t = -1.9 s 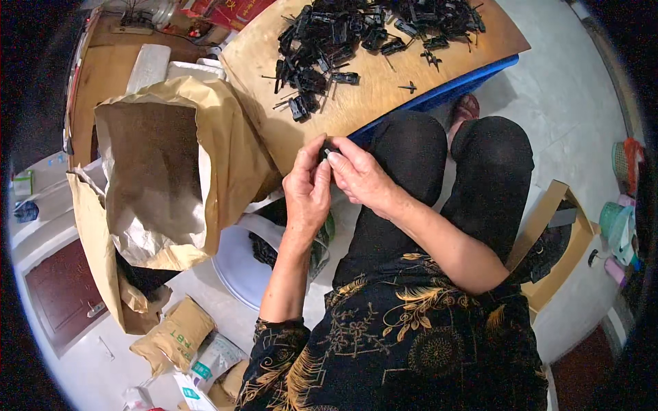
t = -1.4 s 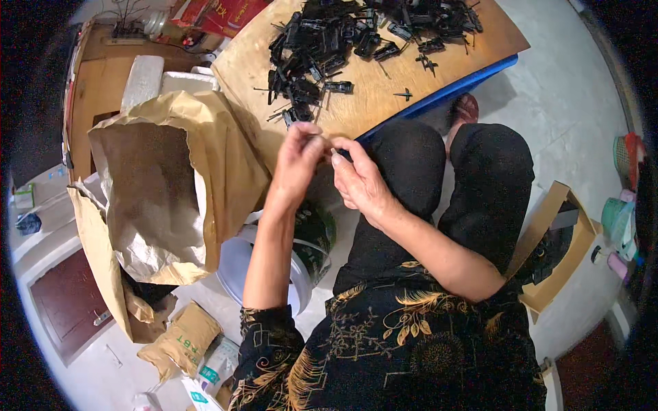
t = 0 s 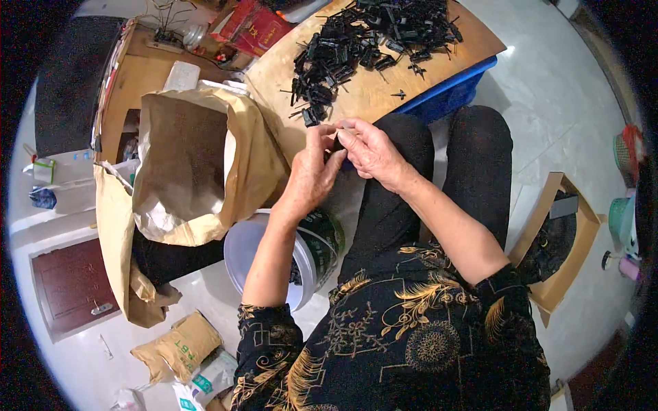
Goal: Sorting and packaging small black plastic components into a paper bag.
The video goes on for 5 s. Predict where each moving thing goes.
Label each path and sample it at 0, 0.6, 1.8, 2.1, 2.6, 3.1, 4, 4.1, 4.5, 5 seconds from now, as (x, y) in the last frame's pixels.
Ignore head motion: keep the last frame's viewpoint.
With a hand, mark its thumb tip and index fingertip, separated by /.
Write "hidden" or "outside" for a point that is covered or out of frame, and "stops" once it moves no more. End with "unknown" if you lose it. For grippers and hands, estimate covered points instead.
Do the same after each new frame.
small metal trimming blade: (340, 132) (346, 131) (335, 151) (332, 152) (328, 151) (336, 145) (326, 163) stops
black plastic component: hidden hidden (314, 165) (316, 165) (313, 178) (309, 193) hidden hidden hidden hidden
black plastic component: (336, 143) (342, 154) (329, 149) (330, 146) (324, 146) (323, 163) (317, 164) (317, 164) hidden hidden
left hand: (341, 152)/(332, 128) (346, 177)/(340, 135) (335, 160)/(332, 143) (335, 157)/(333, 139) (324, 155)/(322, 135) (320, 165)/(324, 145) (329, 172)/(324, 161) (329, 170)/(321, 159) (284, 213)/(276, 204) (300, 162)/(296, 152)
right hand: (341, 131)/(335, 134) (344, 135)/(350, 150) (339, 150)/(331, 148) (336, 153)/(332, 150) (332, 154)/(329, 151) (332, 155)/(330, 161) (330, 165)/(332, 171) (330, 166)/(334, 170) (316, 184)/(319, 186) (329, 162)/(332, 165)

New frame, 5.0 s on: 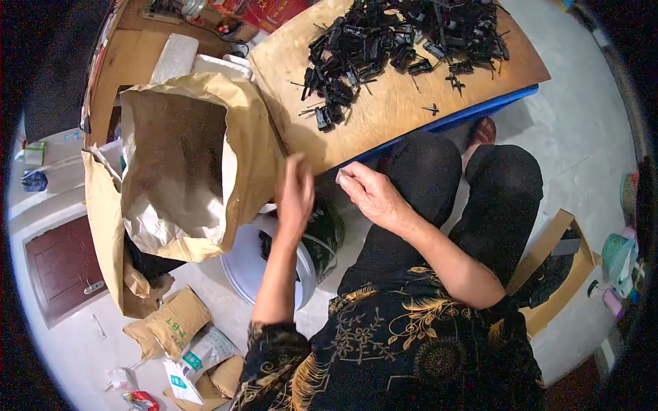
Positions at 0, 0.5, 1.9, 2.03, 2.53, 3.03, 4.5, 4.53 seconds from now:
small metal trimming blade: (340, 175) (341, 170) (392, 81) (396, 74) (350, 149) (362, 182) (357, 176) (357, 176)
black plastic component: (324, 118) (306, 122) (309, 174) (313, 180) (330, 205) (344, 223) (346, 205) (346, 205)
black plastic component: hidden hidden (375, 110) (391, 79) (372, 91) stops
left hand: (306, 169)/(302, 157) (304, 124)/(288, 113) (323, 176)/(302, 162) (329, 181)/(311, 167) (340, 206)/(332, 188) (346, 220)/(346, 191) (362, 209)/(343, 178) (361, 209)/(343, 178)
right hand: (342, 178)/(344, 180) (343, 175)/(345, 179) (375, 124)/(385, 118) (388, 92)/(398, 79) (344, 161)/(348, 169) (362, 193)/(369, 199) (351, 195)/(355, 197) (350, 194)/(355, 197)

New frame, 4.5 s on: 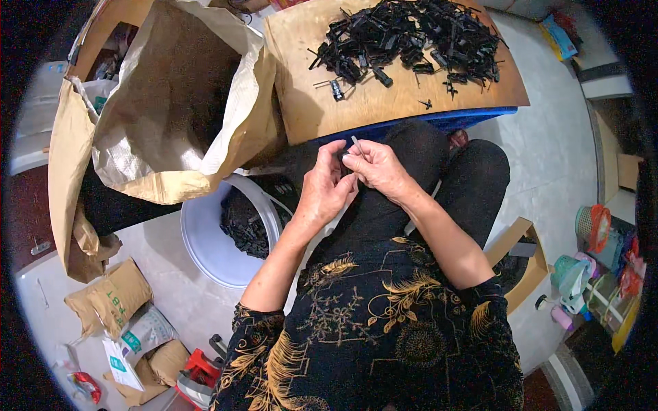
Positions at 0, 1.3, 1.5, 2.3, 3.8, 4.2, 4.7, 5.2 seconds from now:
small metal trimming blade: (356, 144) (343, 148) (345, 143) (357, 149) (361, 140) (365, 137) (381, 126) (374, 131)
black plastic component: (345, 164) (337, 151) (336, 146) (347, 168) (353, 137) (357, 135) (368, 117) (372, 127)
left hand: (352, 176)/(341, 144) (340, 157)/(336, 139) (340, 152)/(338, 132) (353, 179)/(355, 152) (356, 145)/(354, 126) (358, 138)/(358, 126) (371, 123)/(372, 109) (373, 136)/(377, 120)
right hand: (346, 159)/(349, 163) (344, 153)/(344, 158) (347, 147)/(345, 154) (351, 160)/(346, 165) (364, 143)/(352, 138) (370, 142)/(358, 135) (385, 131)/(378, 121) (380, 133)/(372, 123)

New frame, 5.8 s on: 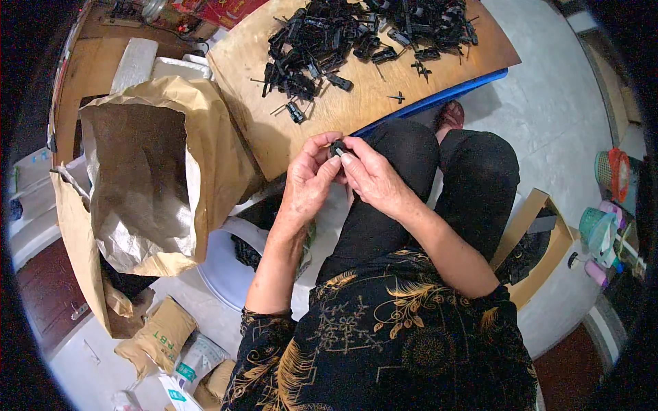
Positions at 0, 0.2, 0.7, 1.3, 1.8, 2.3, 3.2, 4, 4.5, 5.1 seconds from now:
small metal trimming blade: (339, 152) (338, 153) (341, 146) (354, 133) (349, 150) (347, 159) (337, 158) (326, 175) stops
black plastic component: (336, 148) (334, 150) hidden hidden hidden hidden hidden hidden hidden (312, 251)
black plastic component: (339, 82) (339, 82) (339, 82) (340, 80) (334, 169) (339, 191) (334, 187) (316, 177) (312, 173) (333, 228)
left hand: (342, 159)/(340, 137) (340, 159)/(339, 136) (326, 100)/(322, 104) (327, 90)/(325, 78) (339, 177)/(328, 161) (343, 193)/(331, 176) (346, 196)/(334, 166) (336, 188)/(323, 168) (325, 175)/(310, 158) (322, 229)/(329, 164)
right hand: (344, 155)/(337, 144) (342, 156)/(336, 146) (345, 151)/(339, 137) (350, 142)/(346, 128) (343, 165)/(334, 139) (344, 169)/(343, 178) (341, 161)/(338, 171) (330, 178)/(330, 184) (326, 171)/(322, 170) (340, 207)/(318, 200)

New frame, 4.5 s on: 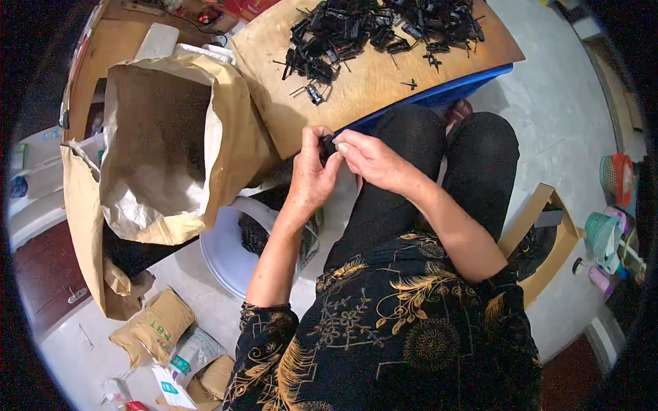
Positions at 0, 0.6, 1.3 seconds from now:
black plastic component: (328, 146) (347, 186) (333, 153)
left hand: (340, 152)/(327, 134) (338, 189)/(347, 131) (335, 167)/(333, 146)
right hand: (341, 147)/(337, 148) (356, 171)/(334, 168) (347, 151)/(335, 147)

